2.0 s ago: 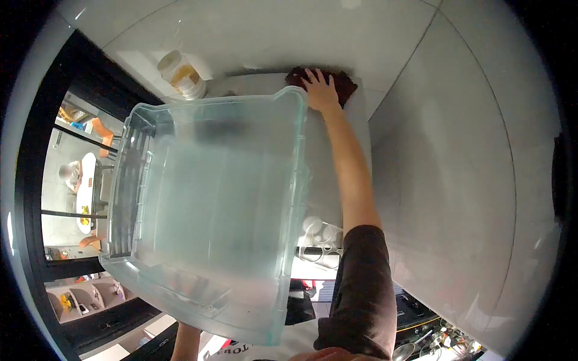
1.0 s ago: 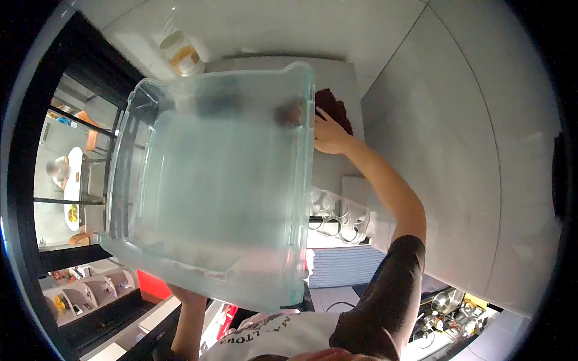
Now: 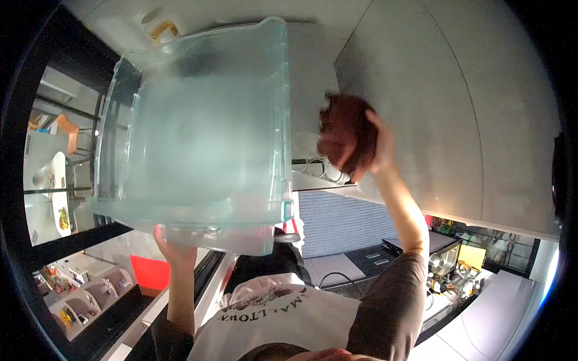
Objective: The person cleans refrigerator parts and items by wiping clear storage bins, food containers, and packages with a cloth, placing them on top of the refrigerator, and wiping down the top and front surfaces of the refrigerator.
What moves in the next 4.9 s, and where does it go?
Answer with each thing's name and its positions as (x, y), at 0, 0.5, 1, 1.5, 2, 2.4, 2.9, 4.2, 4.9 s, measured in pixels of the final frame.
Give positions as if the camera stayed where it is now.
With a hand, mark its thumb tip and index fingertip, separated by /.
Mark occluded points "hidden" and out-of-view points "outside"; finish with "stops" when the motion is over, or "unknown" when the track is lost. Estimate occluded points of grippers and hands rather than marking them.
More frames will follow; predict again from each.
stacked clear blue-green refrigerator bins: (197, 137) (192, 146) (184, 150) (188, 145) (196, 151) (248, 111) (300, 70) (303, 53) (309, 54)
brown cleaning cloth: (348, 134) (297, 260) (290, 252) (287, 253) (297, 256) (376, 195) (404, 147) (380, 121) (405, 165)
left hand: (156, 225)/(172, 208) (133, 232)/(159, 216) (83, 210)/(102, 205) (102, 147)/(125, 134) (92, 157)/(113, 141) (111, 86)/(128, 72) (203, 35)/(212, 35) (224, 34)/(226, 31) (213, 17)/(210, 10)
right hand: (370, 109)/(346, 104) (281, 230)/(272, 240) (257, 231)/(282, 252) (264, 233)/(274, 244) (271, 232)/(282, 241) (347, 156)/(356, 160) (384, 116)/(386, 119) (362, 95)/(363, 92) (397, 131)/(397, 133)

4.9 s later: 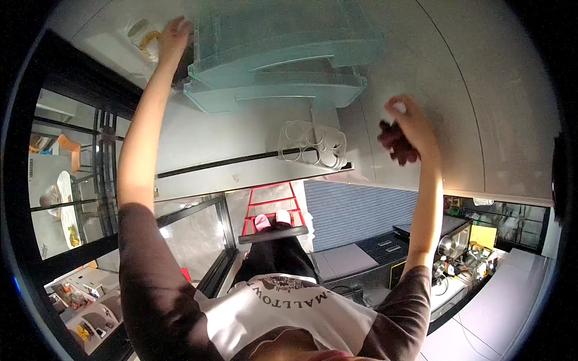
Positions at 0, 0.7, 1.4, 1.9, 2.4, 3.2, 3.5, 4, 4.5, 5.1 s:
stacked clear blue-green refrigerator bins: (282, 50) (282, 50) (282, 50) (282, 50) (282, 50) (277, 38) (278, 42) (281, 41) (262, 33) (262, 33)
brown cleaning cloth: (398, 143) (365, 178) (387, 230) (391, 231) (395, 214) (382, 79) (382, 80) (381, 82) (312, 220) (163, 190)
clear plastic egg tray: (312, 145) (303, 145) (267, 12) (269, 24) (273, 25) (271, 41) stops
left hand: (192, 22)/(188, 16) (274, 122)/(277, 118) (241, 10)/(240, 9) (226, 35)/(224, 30) (249, 30)/(240, 33) (238, 72)/(242, 68) (241, 96)/(243, 67) (247, 95)/(243, 62) (244, 94)/(237, 64) (151, 205)/(158, 190)
right hand: (386, 108)/(388, 111) (355, 146)/(349, 147) (398, 200)/(388, 200) (405, 202)/(394, 202) (406, 183)/(395, 180) (373, 37)/(373, 41) (376, 39)/(375, 42) (382, 39)/(380, 43) (332, 207)/(316, 188) (140, 169)/(140, 144)

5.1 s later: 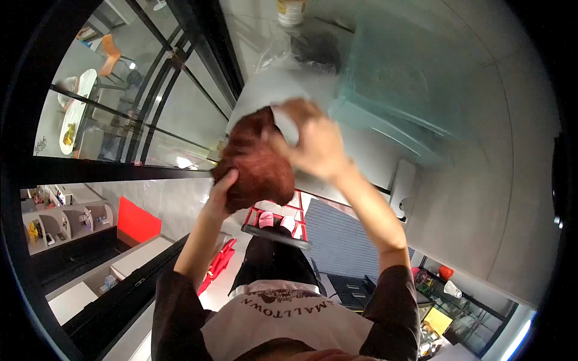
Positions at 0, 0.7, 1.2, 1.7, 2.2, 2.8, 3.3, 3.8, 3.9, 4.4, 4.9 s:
brown cleaning cloth: (256, 162) (186, 183) (199, 92) (259, 63) (287, 58) (320, 55) (294, 95) (258, 118) (255, 120) (251, 125) (248, 123)
zip bag of dark food: (309, 52) (302, 30) (335, 67) (402, 176) (406, 178) (404, 176) (403, 175) (405, 172) (403, 169) stops
left hand: (234, 171)/(245, 158) (163, 191)/(175, 176) (190, 93)/(206, 90) (278, 69)/(271, 53) unknown
right hand: (272, 133)/(284, 106) (308, 33)/(312, 23) (368, 56)/(367, 43) (425, 191)/(425, 174) (427, 186)/(427, 182) (425, 186)/(426, 181) (425, 187)/(424, 175) (432, 178)/(430, 162) (428, 176)/(426, 160) (435, 174)/(434, 169) (384, 61)/(411, 34)

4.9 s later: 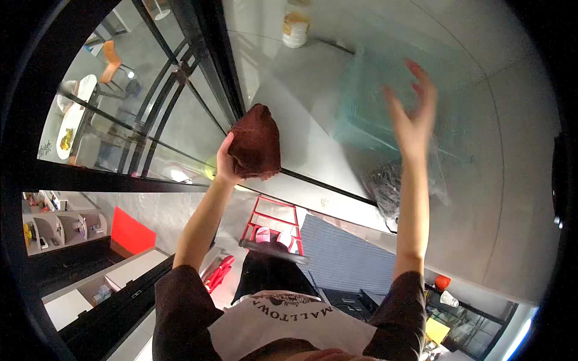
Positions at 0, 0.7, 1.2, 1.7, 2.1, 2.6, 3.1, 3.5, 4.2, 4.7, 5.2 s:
brown cleaning cloth: (256, 143) (255, 139) (253, 141) (228, 102) (304, 187) (289, 211) (305, 312) (202, 231) (303, 216) (254, 205) (266, 197)
white-lidded jar with yellow label: (296, 25) (295, 18) (292, 58) (315, 167) (320, 205) (313, 202) (307, 199) (317, 220) (292, 259) (300, 202) (314, 217)
left hand: (233, 132)/(253, 126) (235, 129)/(254, 127) (229, 128)/(254, 124) (220, 144)/(253, 132) (311, 225)/(318, 170) (318, 245)/(328, 208) (278, 302)/(300, 300) (173, 239)/(183, 221) (262, 203)/(293, 205) (306, 241)/(298, 207) (305, 287)/(308, 193)
right hand: (387, 92)/(412, 66) (280, 23)/(311, 18) (262, 83)/(313, 53) (288, 187)/(338, 149) (286, 217)/(326, 183) (291, 220)/(314, 189) (288, 228)/(324, 187) (299, 257)/(316, 205) (303, 292)/(279, 239) (291, 232)/(321, 195) (339, 244)/(296, 204)

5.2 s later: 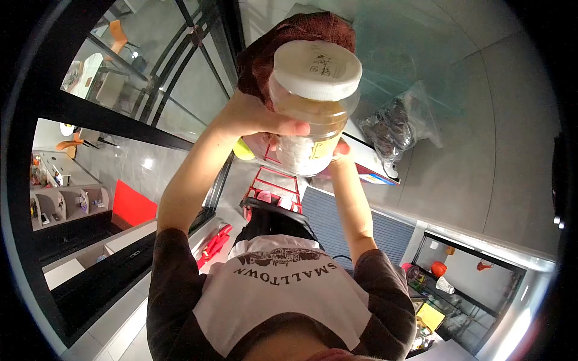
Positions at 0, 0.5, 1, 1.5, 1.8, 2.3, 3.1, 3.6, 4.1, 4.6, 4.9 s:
brown cleaning cloth: (275, 45) (240, 51) (229, 42) (264, 36) (280, 43) (239, 70) (271, 24) (287, 6) (292, 4) (309, 9) (322, 13)
white-lidded jar with yellow label: (312, 104) (297, 84) (301, 73) (317, 78) (331, 75) (358, 109) (358, 105) (357, 119) (358, 124) stops
left hand: (304, 129)/(305, 58) (302, 123)/(283, 58) (314, 81)/(289, 32) (313, 51)/(306, 36) (319, 56)/(309, 44) (212, 59)/(234, 50) (282, 17)/(275, 21) (303, 9)/(298, 4) (300, 8)/(295, 8) (323, 18)/(322, 14) (337, 25)/(335, 24)
right hand: (336, 142)/(297, 118) (302, 145)/(311, 101) (299, 142)/(335, 88) (299, 122)/(325, 93) (306, 118)/(349, 88) (331, 126)/(360, 122) (334, 127)/(369, 122) (339, 136)/(352, 135) (340, 140)/(340, 139) stops

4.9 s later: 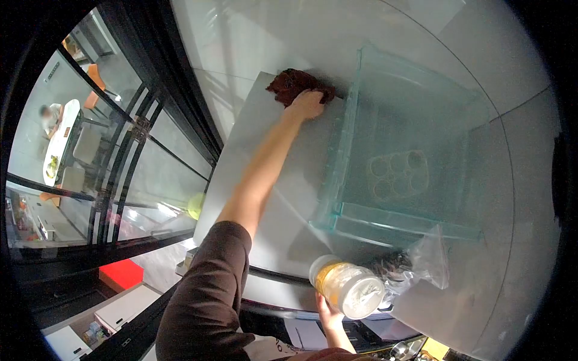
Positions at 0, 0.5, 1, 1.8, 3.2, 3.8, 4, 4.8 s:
brown cleaning cloth: (298, 87) (298, 88) (318, 98) (317, 106) (241, 328) (250, 352) outside (167, 308)
left hand: (321, 107)/(318, 101) (316, 100)/(308, 87) (329, 105)/(328, 96) (318, 111)/(321, 104) (179, 315)/(231, 311) (213, 353)/(219, 331) outside/(241, 352) (132, 309)/(172, 287)
right hand: (326, 293)/(327, 286) (325, 295)/(327, 285) (329, 297)/(324, 288) (323, 293)/(328, 284) (337, 333)/(348, 321) outside outside (335, 344)/(331, 340)

